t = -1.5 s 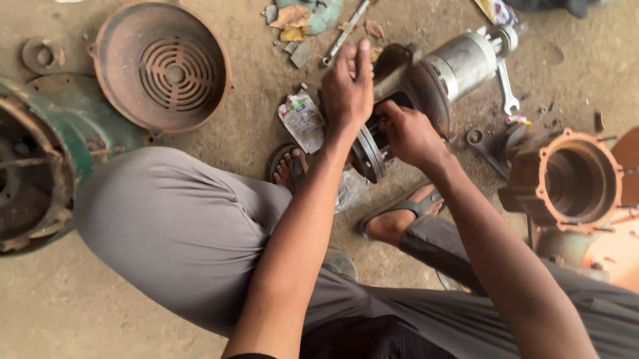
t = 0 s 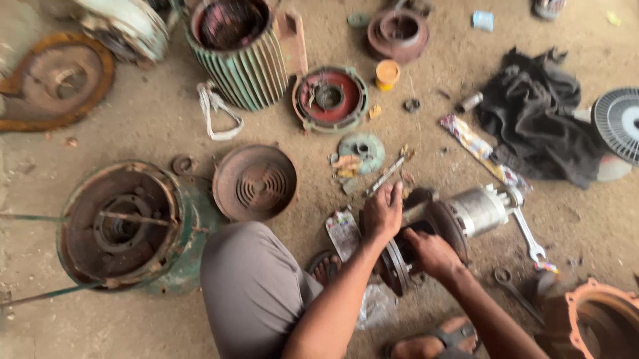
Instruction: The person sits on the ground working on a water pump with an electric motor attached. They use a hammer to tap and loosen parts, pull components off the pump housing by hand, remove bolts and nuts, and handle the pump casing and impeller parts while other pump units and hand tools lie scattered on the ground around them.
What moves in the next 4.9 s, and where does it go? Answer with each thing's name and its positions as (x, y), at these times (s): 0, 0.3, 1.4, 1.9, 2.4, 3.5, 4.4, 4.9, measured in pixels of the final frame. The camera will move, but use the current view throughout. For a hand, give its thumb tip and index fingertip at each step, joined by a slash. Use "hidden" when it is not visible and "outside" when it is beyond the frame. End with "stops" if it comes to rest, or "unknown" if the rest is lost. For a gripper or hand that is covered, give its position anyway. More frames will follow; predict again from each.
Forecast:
small metal nut: hidden hidden hidden hidden hidden hidden (376, 209) (405, 215)
left hand: (401, 185)/(394, 195) (401, 190)/(397, 201) (402, 192)/(399, 199) (397, 191)/(394, 201) (399, 193)/(396, 200) (402, 189)/(399, 201) (350, 169)/(393, 170) (397, 177)/(424, 177)
right hand: (412, 263)/(406, 235) (416, 260)/(410, 251) (414, 271)/(408, 247) (407, 257)/(406, 248) (411, 265)/(406, 249) (423, 257)/(410, 244) (417, 258)/(409, 247) (432, 210)/(431, 199)

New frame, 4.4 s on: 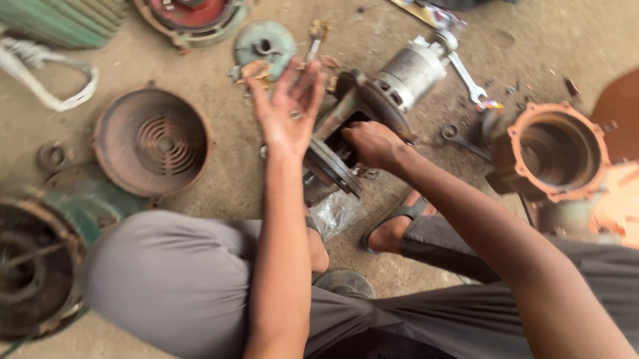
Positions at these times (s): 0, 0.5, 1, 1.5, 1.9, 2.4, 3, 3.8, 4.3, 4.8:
small metal nut: (296, 115) (329, 109) hidden hidden hidden hidden hidden hidden hidden hidden
left hand: (242, 77)/(297, 58) (302, 65)/(337, 52) (347, 61)/(338, 44) (291, 118)/(290, 114) (280, 130)/(281, 131) (287, 120)/(288, 121) (309, 99)/(307, 104) (316, 87)/(314, 98) stops
right hand: (361, 147)/(351, 139) (354, 92)/(350, 79) (454, 46)/(450, 35) (503, 75)/(500, 74) (527, 104)/(536, 108) (509, 93)/(512, 92) (513, 40)/(508, 30) (356, 138)/(345, 134) stops

